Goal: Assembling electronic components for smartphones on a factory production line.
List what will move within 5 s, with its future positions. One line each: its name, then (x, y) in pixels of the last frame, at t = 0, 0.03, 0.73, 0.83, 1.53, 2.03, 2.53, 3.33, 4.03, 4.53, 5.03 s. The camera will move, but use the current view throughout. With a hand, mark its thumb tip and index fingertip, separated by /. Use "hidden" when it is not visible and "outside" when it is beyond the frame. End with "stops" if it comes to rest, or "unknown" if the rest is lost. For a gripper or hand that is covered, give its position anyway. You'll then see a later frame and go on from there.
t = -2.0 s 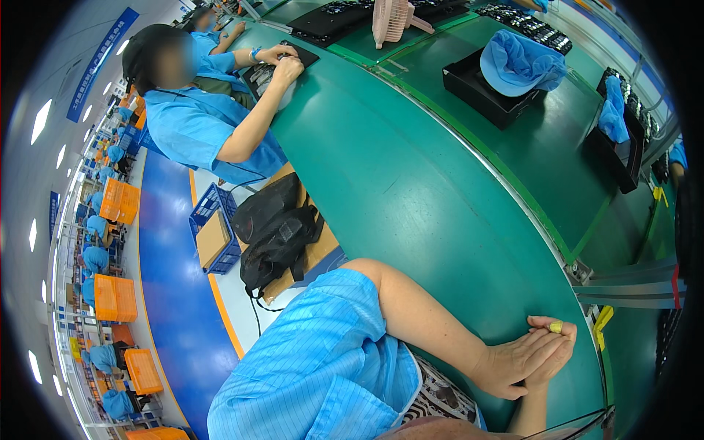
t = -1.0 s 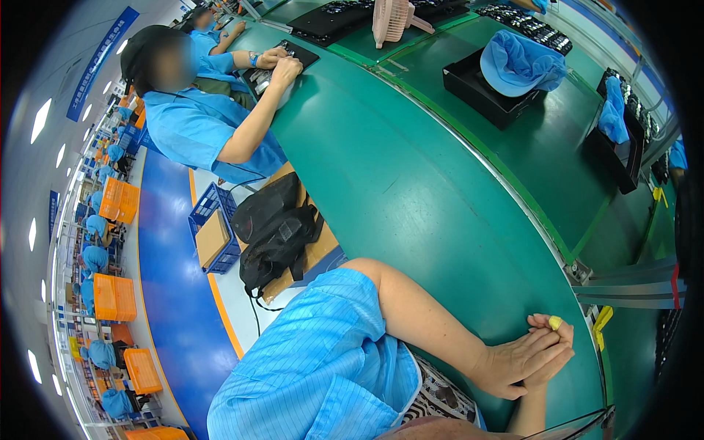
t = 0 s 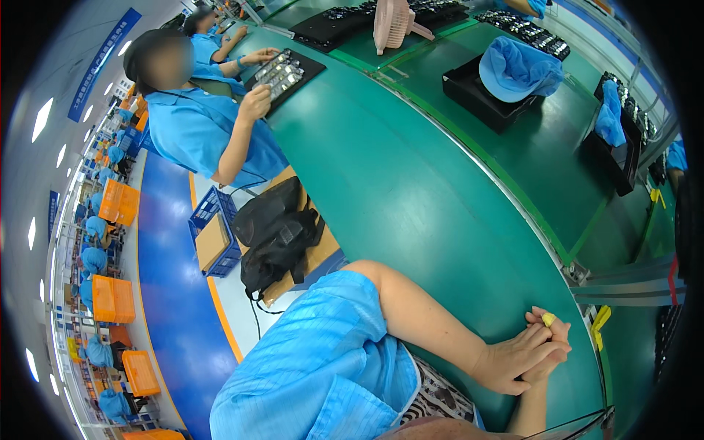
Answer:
black foam mat: (286, 79) (286, 79) (286, 79) (286, 79) (391, 185) (468, 300) stops
smartphone circuit board: hidden hidden (253, 117) (253, 117) (253, 117) (253, 117) (437, 287) (413, 343) (436, 341) (434, 339) (434, 334)
left hand: (523, 385)/(563, 347) (523, 384)/(564, 346) (424, 209)/(421, 167) (378, 179)/(371, 146) (349, 114)/(345, 112) (422, 269)/(409, 221) (467, 278)/(459, 223) (423, 303)/(440, 306) (431, 309)/(444, 300) (434, 312)/(448, 298) (437, 307)/(449, 297)
right hand: (567, 355)/(543, 313) (567, 355)/(543, 312) (570, 317)/(581, 289) (573, 314)/(583, 287) (579, 308)/(589, 289) (564, 354)/(574, 334) (545, 366)/(566, 348) (485, 312)/(473, 292) (484, 321)/(477, 293) (479, 321)/(478, 290) (473, 326)/(472, 300)

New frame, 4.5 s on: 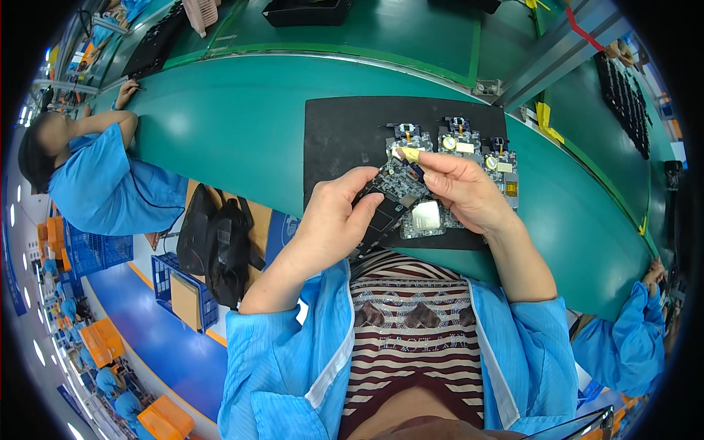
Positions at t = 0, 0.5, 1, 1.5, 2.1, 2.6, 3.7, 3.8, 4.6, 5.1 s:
smartphone circuit board: (383, 207) (384, 206) (377, 205) (331, 163) (324, 172) stops
smartphone circuit board: (416, 181) (416, 181) (416, 181) (416, 181) (391, 164) (412, 226) (413, 213) (414, 212) (420, 209) (417, 208)
left hand: (379, 196)/(382, 177) (379, 191)/(383, 176) (373, 192)/(377, 180) (368, 151)/(330, 120) (387, 185)/(381, 153) (403, 218)/(415, 209) (404, 207)/(405, 197) (404, 204)/(405, 194) (407, 205)/(408, 196) (408, 197)/(407, 189)
right hand: (425, 176)/(404, 153) (423, 184)/(406, 165) (411, 194)/(400, 167) (486, 158)/(486, 127) (478, 169)/(479, 139) (450, 191)/(423, 178) (451, 191)/(433, 171) (452, 189)/(436, 169) (454, 193)/(441, 177) (453, 192)/(441, 173)

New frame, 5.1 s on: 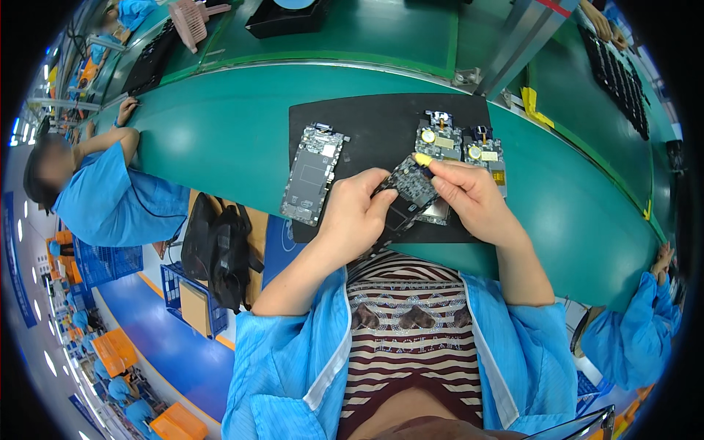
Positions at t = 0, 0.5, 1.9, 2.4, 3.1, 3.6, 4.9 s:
smartphone circuit board: (398, 202) (372, 172) (332, 168) stops
smartphone circuit board: (438, 152) (438, 152) (416, 217) (416, 208) (413, 205) (408, 206) (384, 168)
smartphone circuit board: (486, 163) (486, 163) (486, 163) (486, 163) (486, 163) (486, 163) (429, 216)
left hand: (391, 193)/(390, 185) (368, 165)/(346, 133) (397, 211)/(409, 203) (398, 205)/(405, 196) (397, 201)/(398, 196) (393, 195)/(390, 195) (412, 213)/(423, 198)
right hand: (434, 184)/(422, 167) (505, 181)/(518, 152) (448, 174)/(422, 164) (454, 181)/(436, 160) (447, 177)/(431, 158) (440, 191)/(426, 175) (471, 187)/(457, 162)

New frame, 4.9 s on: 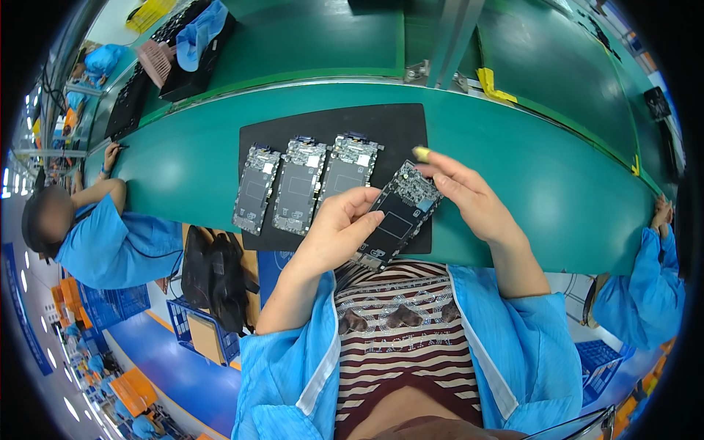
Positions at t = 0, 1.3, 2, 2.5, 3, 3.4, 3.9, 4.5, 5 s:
black foam mat: (336, 178) (336, 178) (336, 178) (336, 178) (336, 178) (340, 176) (494, 190) (572, 208) (603, 213)
smartphone circuit board: (396, 214) (399, 210) (400, 209) (404, 208) (401, 187) stops
left hand: (380, 215)/(389, 198) (381, 212)/(379, 200) (384, 210)/(383, 202) (386, 209)/(387, 202) (366, 207)/(355, 179) (249, 184)/(235, 183) (416, 174)/(412, 159) (502, 180)/(509, 171) (467, 176)/(476, 170)
right hand: (434, 178)/(419, 156) (437, 183)/(420, 161) (435, 184)/(417, 165) (438, 188)/(420, 169) (443, 188)/(447, 149) (431, 197)/(445, 152) (568, 213)/(593, 210) (518, 198)/(527, 176) (563, 189)/(569, 183)

